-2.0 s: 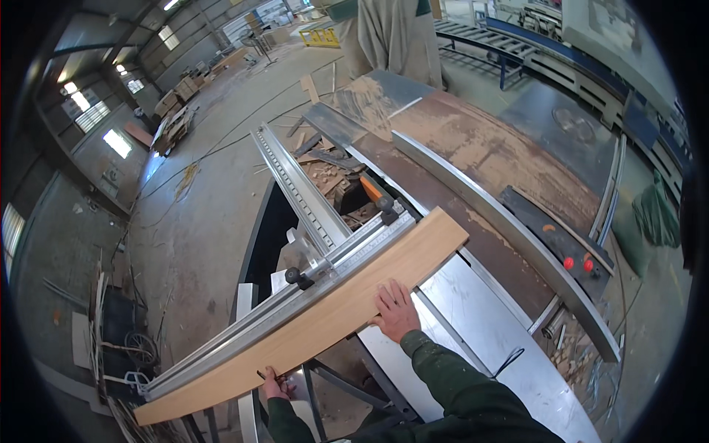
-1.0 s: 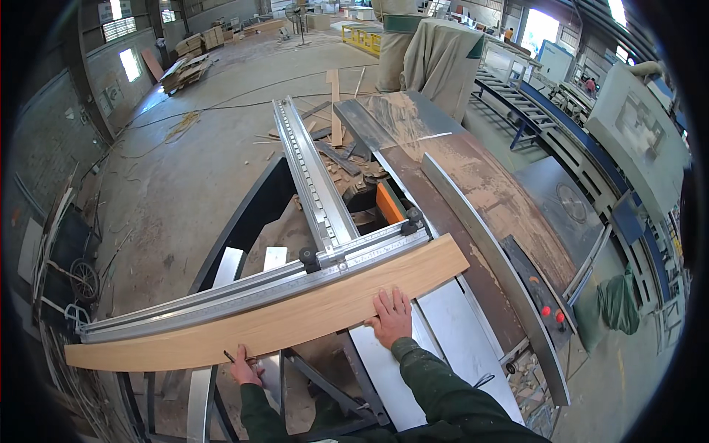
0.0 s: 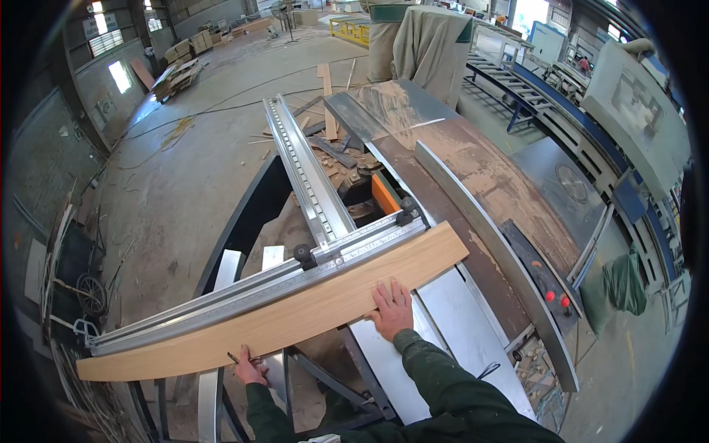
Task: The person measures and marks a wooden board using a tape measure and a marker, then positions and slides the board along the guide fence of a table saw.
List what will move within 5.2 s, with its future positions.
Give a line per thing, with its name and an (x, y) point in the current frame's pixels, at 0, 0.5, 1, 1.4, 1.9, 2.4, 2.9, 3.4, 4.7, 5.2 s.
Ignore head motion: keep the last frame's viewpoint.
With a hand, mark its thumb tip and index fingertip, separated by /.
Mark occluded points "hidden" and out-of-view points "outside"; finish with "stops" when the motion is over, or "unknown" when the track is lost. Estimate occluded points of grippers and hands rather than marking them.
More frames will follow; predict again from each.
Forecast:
long wooden board: (294, 317) (294, 319) (312, 306) (310, 307) (307, 318) (288, 362) (293, 377) stops
green tape measure: hidden hidden hidden hidden hidden (449, 389) (438, 404) (451, 325) (453, 298) (453, 296)
black marker: (234, 358) (232, 360) (229, 356) (226, 358) (218, 371) (207, 402) (327, 378) (383, 324) (377, 311) (397, 326)
left hand: (243, 345)/(249, 350) (241, 347)/(249, 353) (236, 344)/(245, 351) (235, 345)/(242, 352) (229, 353)/(234, 358) (199, 385)/(206, 391) (342, 386)/(340, 385) (397, 342)/(396, 336) (387, 316)/(382, 315) (416, 315)/(416, 317)
right hand: (369, 313)/(376, 291) (368, 315)/(375, 292) (367, 314)/(376, 290) (364, 316)/(374, 291) (363, 327)/(372, 303) (397, 397)/(404, 381) (434, 401)/(432, 380) (444, 331)/(447, 322) (443, 307)/(454, 297) (441, 307)/(453, 298)

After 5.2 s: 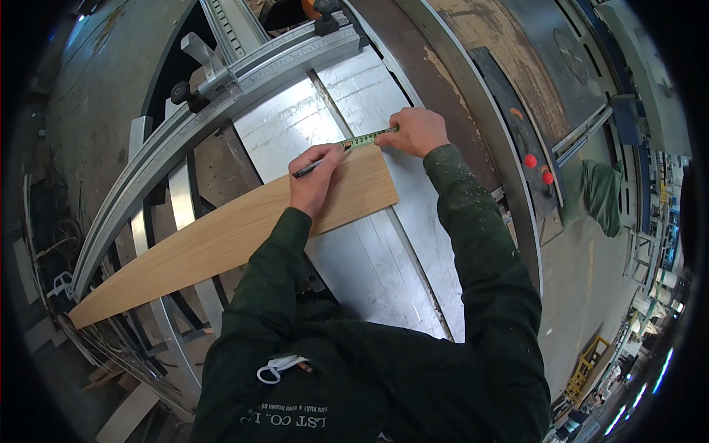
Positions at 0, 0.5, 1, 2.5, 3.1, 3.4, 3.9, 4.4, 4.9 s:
long wooden board: (216, 240) (216, 240) (216, 240) (226, 222) (235, 146) (233, 147) (238, 139) (241, 133) (239, 133)
green tape measure: (395, 128) (398, 130) (398, 130) (394, 277) hidden hidden hidden hidden hidden
black marker: (314, 165) (323, 161) (325, 161) (160, 284) (146, 245) (143, 249) (148, 241) (151, 229) (150, 230)
left hand: (339, 151)/(341, 153) (348, 154)/(350, 147) (349, 154)/(351, 148) (154, 271)/(166, 269) (147, 232)/(155, 236) (147, 231)/(155, 236) (151, 225)/(161, 229) (151, 219)/(163, 221) (151, 220)/(163, 223)
right hand: (380, 142)/(398, 132) (382, 143)/(400, 132) (381, 142)/(400, 133) (302, 247)/(302, 216) (305, 139)/(308, 120) (304, 144)/(306, 123) (315, 132)/(317, 108) stops

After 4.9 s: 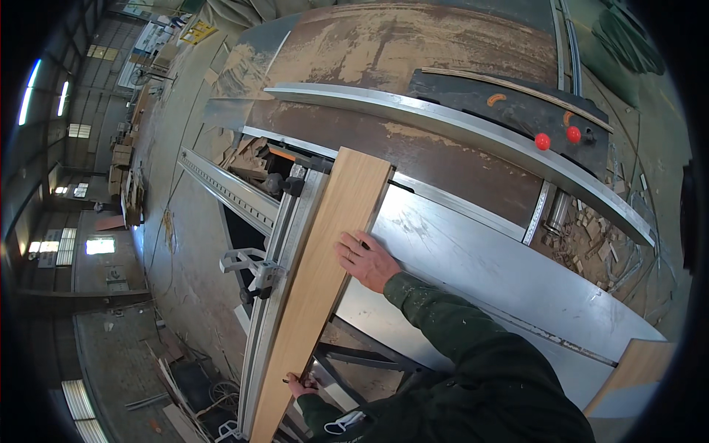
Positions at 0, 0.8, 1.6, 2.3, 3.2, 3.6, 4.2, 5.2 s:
long wooden board: (311, 290) (303, 301) (300, 298) (299, 309) (306, 308) (312, 306) (305, 309) (296, 300)
black marker: (288, 380) (286, 376) (284, 370) (349, 338) (352, 339) (352, 339) (353, 339) (260, 331)
left hand: (286, 373)/(297, 371) (284, 368)/(295, 367) (282, 362)/(292, 361) (318, 323)/(328, 315) (322, 322)/(326, 322) (322, 321)/(326, 320) (323, 321)/(329, 320) (277, 333)/(252, 328)
right hand: (354, 265)/(342, 252) (346, 262)/(334, 249) (342, 254)/(329, 243) (349, 262)/(337, 249) (355, 266)/(341, 252) unknown

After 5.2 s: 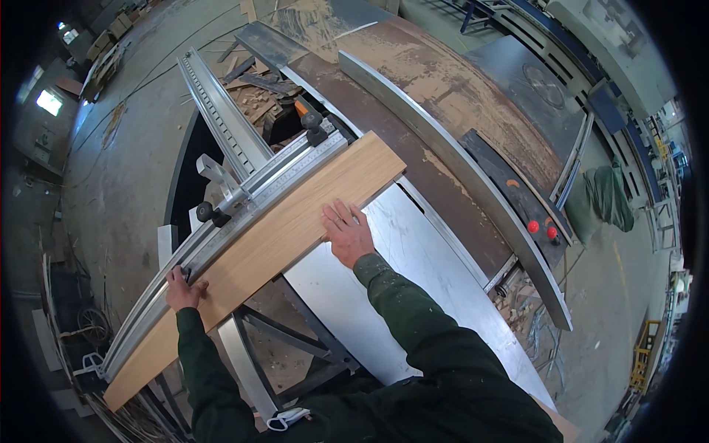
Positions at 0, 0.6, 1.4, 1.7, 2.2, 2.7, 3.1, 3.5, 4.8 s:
long wooden board: (253, 257) (240, 248) (235, 238) (231, 236) (228, 241) (227, 272) (209, 311) (197, 318) (244, 371)
black marker: (185, 274) (180, 257) (178, 240) (178, 239) (183, 244) (192, 254) hidden hidden (174, 422)
sliding saw table with aluminium crosscut fence: (264, 186) (247, 175) (247, 164) (241, 163) (243, 167) (250, 183) (236, 231) (242, 227) (234, 262)
left hand: (203, 284)/(178, 266) (196, 270)/(174, 256) (191, 256)/(172, 243) (192, 254)/(172, 242) (196, 257)/(175, 246) (206, 271)/(183, 257) (225, 268)/(210, 259) (201, 358)/(205, 360) (183, 421)/(178, 421)
right hand: (329, 234)/(324, 217) (316, 220)/(313, 202) unknown

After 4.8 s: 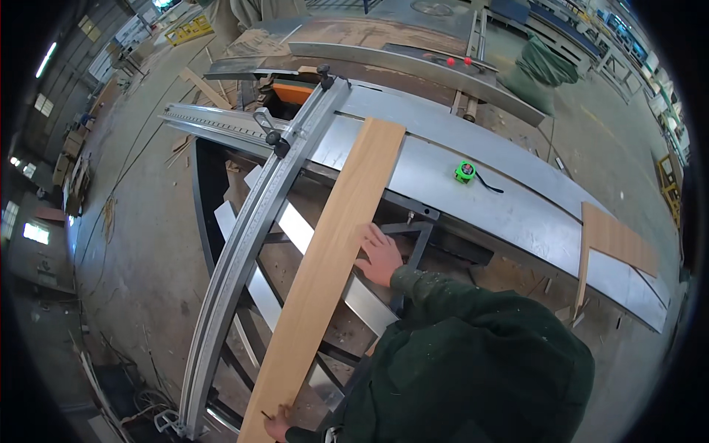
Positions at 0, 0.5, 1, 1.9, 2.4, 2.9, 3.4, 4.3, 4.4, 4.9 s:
long wooden board: (319, 282) (315, 283) (316, 282) (323, 262) (315, 285) (325, 269) (323, 256) (335, 249) (332, 249) (325, 248)
green tape measure: (465, 172) (465, 172) (465, 172) (465, 172) (465, 172) (465, 172) (465, 172) (465, 172) (465, 172) (493, 208)
black marker: (266, 415) (276, 347) (275, 338) (337, 279) (297, 299) (295, 308) (295, 313) (318, 313) (324, 309) (324, 304)
left hand: (275, 408)/(269, 413) (303, 360)/(270, 343) (299, 352)/(273, 347) (357, 282)/(333, 276) (327, 296)/(294, 296) (318, 308)/(289, 305) (317, 310)/(289, 307) (322, 311)/(305, 305) (330, 306)/(314, 299) (331, 299)/(312, 294)
right hand: (360, 268)/(354, 242) (337, 254)/(341, 254) (340, 255)/(341, 260) (454, 188)/(456, 165) (441, 173)/(443, 154) (381, 184)/(371, 158) (369, 176)/(348, 158) (406, 204)/(393, 177) (439, 195)/(429, 167) (490, 218)/(490, 202)

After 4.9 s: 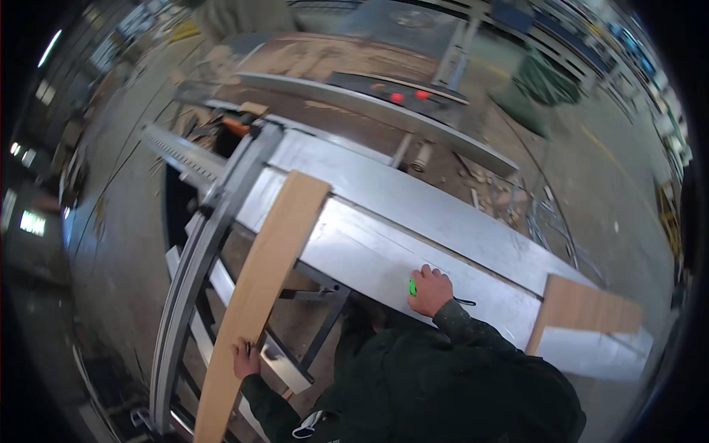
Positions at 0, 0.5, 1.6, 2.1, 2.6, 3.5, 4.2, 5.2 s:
long wooden board: (253, 299) (255, 288) (242, 329) (226, 377) (221, 406) (220, 427) (326, 375) (422, 431)
green tape measure: (415, 287) (437, 289) (440, 290) hidden hidden hidden (442, 299) (442, 299)
black marker: (248, 349) (244, 347) (257, 347) (255, 416) (235, 429) outside hidden hidden
left hand: (254, 346)/(240, 338) (251, 347)/(239, 339) (273, 349)/(250, 338) (252, 407)/(258, 405) (226, 427)/(233, 422) (227, 439)/(234, 437) (192, 325)/(202, 322) outside/(250, 424)
right hand: (413, 296)/(416, 277) (423, 300)/(441, 286) (432, 300)/(446, 278) (309, 297)/(291, 274) (242, 338)/(228, 324) (244, 383)/(230, 353) (284, 426)/(274, 415) (568, 344)/(567, 349)

